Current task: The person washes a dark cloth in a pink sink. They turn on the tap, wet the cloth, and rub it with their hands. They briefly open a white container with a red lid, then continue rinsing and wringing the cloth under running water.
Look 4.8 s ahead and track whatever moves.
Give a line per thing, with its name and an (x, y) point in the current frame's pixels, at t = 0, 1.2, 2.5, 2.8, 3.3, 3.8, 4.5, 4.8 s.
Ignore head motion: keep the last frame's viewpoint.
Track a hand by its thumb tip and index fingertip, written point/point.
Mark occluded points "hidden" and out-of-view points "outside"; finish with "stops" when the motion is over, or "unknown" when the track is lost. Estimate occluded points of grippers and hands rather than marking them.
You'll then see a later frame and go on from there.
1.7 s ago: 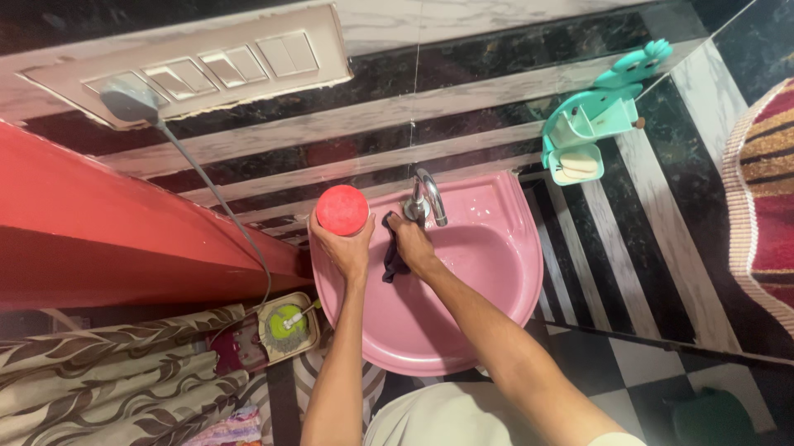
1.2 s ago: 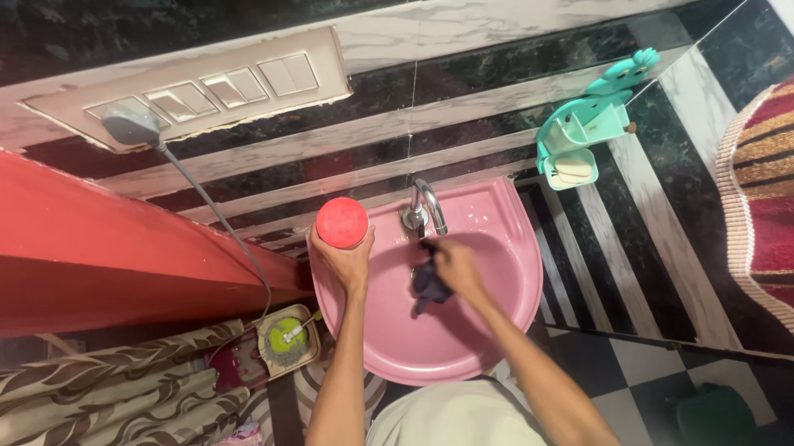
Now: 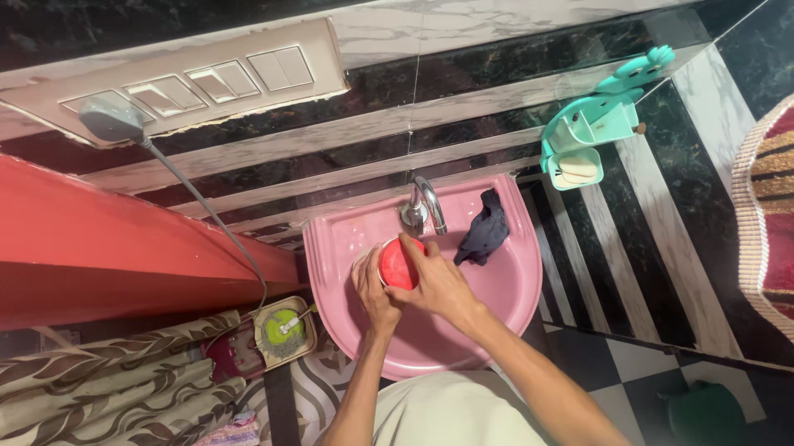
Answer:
white container: (391, 268) (421, 301) (363, 279) stops
round red lid: (402, 264) (412, 245) (398, 246) (398, 248) (394, 251) (400, 257) (383, 251) (382, 250)
left hand: (398, 273)/(380, 249) (436, 306)/(400, 270) (395, 279)/(396, 269) (395, 288)/(398, 274) (390, 285)/(394, 275) (399, 297)/(402, 283) (391, 301)/(384, 274) (386, 295)/(383, 272)
right hand: (390, 294)/(405, 230) (410, 278)/(425, 216) (438, 247)/(420, 253) (437, 250)/(424, 258) (429, 252)/(413, 256) (424, 253)/(405, 250) (424, 253)/(411, 259) (423, 252)/(410, 255)

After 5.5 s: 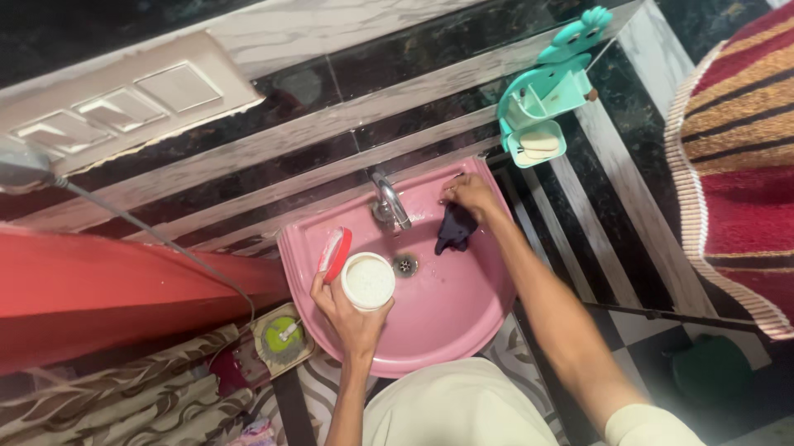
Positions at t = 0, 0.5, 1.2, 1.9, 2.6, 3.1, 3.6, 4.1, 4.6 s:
white container: (367, 282) (356, 287) (336, 296) (333, 295) (332, 281) (335, 276) (330, 279) (328, 282) (347, 278)
round red lid: (335, 254) (322, 263) (298, 276) (293, 276) (343, 243) (349, 238) (361, 240) (366, 246) (309, 252)
left hand: (390, 296)/(345, 269) (379, 298)/(330, 277) (363, 301)/(307, 285) (359, 300)/(301, 284) (371, 281)/(351, 264) (369, 287)/(357, 265) (366, 277)/(367, 263) (373, 282)/(372, 269) (372, 287)/(321, 269)
right hand: (448, 190)/(443, 189) (467, 163)/(465, 169) (384, 235)/(375, 225) (344, 209)/(344, 195) (398, 223)/(389, 236) (394, 221)/(379, 230) (391, 230)/(370, 233) (394, 240)/(370, 237) (391, 229)/(393, 242)

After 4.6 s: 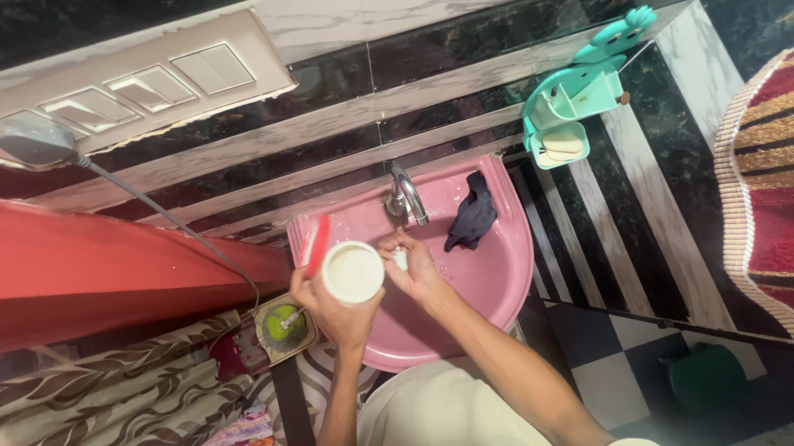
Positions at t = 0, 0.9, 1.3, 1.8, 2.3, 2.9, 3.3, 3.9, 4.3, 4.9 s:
white container: (352, 274) (326, 284) (326, 288) (333, 286) (340, 283) (358, 278) (333, 283) (349, 285) (389, 282) (405, 281)
round red lid: (316, 245) (284, 257) (284, 260) (294, 258) (301, 254) (325, 248) (295, 256) (317, 250) (363, 242) (391, 280)
left hand: (377, 284)/(327, 263) (354, 292)/(296, 268) (354, 296)/(297, 272) (361, 294)/(305, 270) (367, 294)/(314, 268) (380, 289)/(332, 261) (360, 290)/(305, 268) (372, 302)/(323, 266) (406, 317)/(365, 263) (378, 272)/(368, 246)
right hand: (398, 226)/(400, 239) (415, 272)/(408, 274) (485, 249)/(479, 251) (452, 289)/(444, 292) (429, 259)/(411, 250) (403, 247)/(380, 235) (385, 209)/(361, 185) (380, 332)/(371, 248) (378, 310)/(388, 259) (389, 312)/(404, 253)

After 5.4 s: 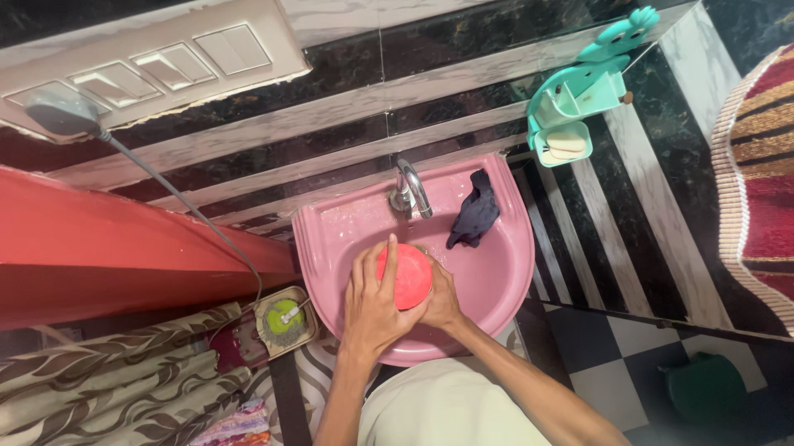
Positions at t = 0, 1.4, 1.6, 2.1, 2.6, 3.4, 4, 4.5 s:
dark cloth: (474, 212) (474, 212) (474, 212) (462, 222) (457, 215) (557, 234) (744, 344) (756, 348)
white container: (408, 279) (398, 285) (378, 297) (366, 318) (375, 319) (401, 228) (404, 195) (453, 148)
round red lid: (403, 275) (373, 297) (354, 308) (349, 325) (356, 330) (385, 218) (401, 182) (451, 129)
left hand: (427, 298)/(392, 236) (412, 311)/(400, 248) (390, 322)/(379, 262) (381, 339)/(369, 286) (384, 342)/(351, 299) (412, 243)/(388, 192) (414, 214)/(403, 167) (458, 171)/(458, 120)
right hand: (395, 301)/(412, 253) (395, 313)/(405, 253) (396, 327)/(393, 262) (468, 202)/(486, 185) (465, 194)/(462, 180) (585, 209)/(593, 193) (745, 294)/(764, 281) (758, 289)/(774, 275)

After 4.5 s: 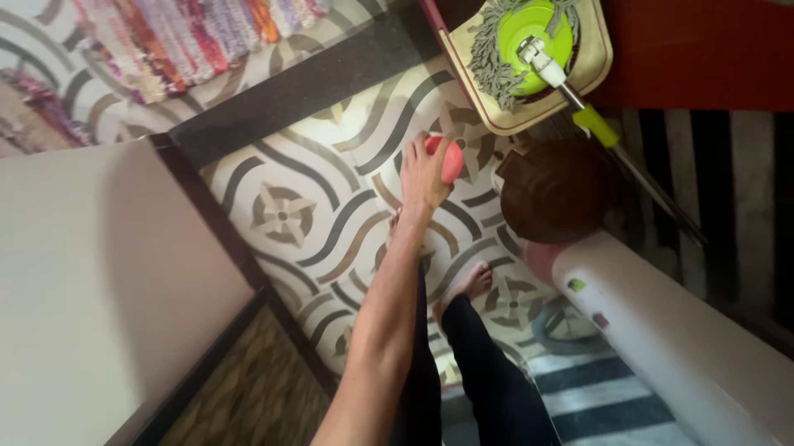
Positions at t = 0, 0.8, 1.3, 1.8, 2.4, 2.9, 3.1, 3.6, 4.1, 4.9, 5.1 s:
dark cloth: (738, 401) (758, 407) (528, 262) (461, 231) (471, 234) (462, 223) (464, 235) (417, 189) (424, 200) (419, 180) (434, 215)
white container: (444, 165) (367, 228) (367, 228) hidden hidden hidden hidden hidden hidden hidden hidden
round red lid: (443, 159) (346, 328) (346, 328) (346, 328) (346, 328) hidden hidden hidden hidden hidden hidden
left hand: (448, 189)/(452, 136) (440, 227)/(433, 215) (432, 248)/(432, 233) (423, 251)/(427, 210) (414, 225)/(396, 207) (386, 219)/(384, 192) (387, 210)/(385, 190) (384, 207)/(381, 187) (384, 204)/(384, 190) (382, 202)/(382, 186) (381, 201)/(382, 183)
right hand: (745, 339)/(764, 327) (722, 348)/(739, 334) (556, 247)/(562, 239) (459, 220)/(460, 204) (478, 213)/(476, 197) (471, 214)/(470, 198) (473, 222)/(473, 202) (409, 207)/(412, 200) (428, 201)/(424, 194) (400, 206)/(399, 197) (432, 204)/(426, 193)

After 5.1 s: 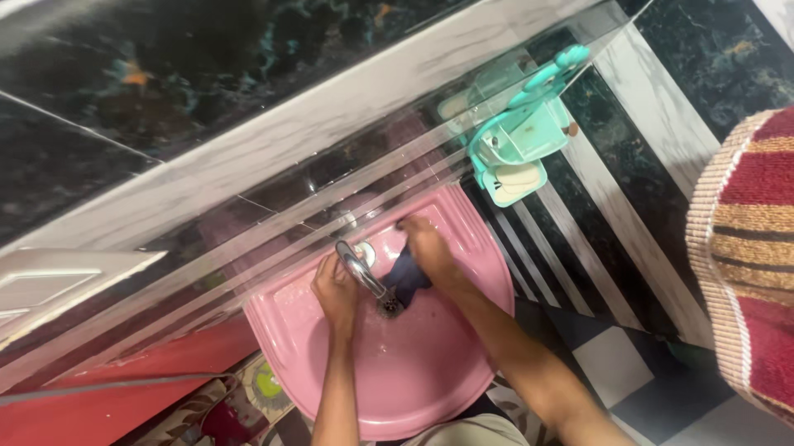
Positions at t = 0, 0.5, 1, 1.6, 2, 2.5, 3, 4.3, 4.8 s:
dark cloth: (404, 273) (374, 255) (377, 263) (378, 274) (384, 260) (433, 269) (437, 267) (431, 288) (411, 275)
right hand: (408, 240)/(399, 230) (379, 265)/(370, 251) (375, 250)/(369, 258) (388, 269)/(376, 263) (386, 262)/(380, 251) (436, 224)/(438, 213) (435, 227)/(436, 216) (432, 248)/(430, 233) (417, 262)/(419, 250)

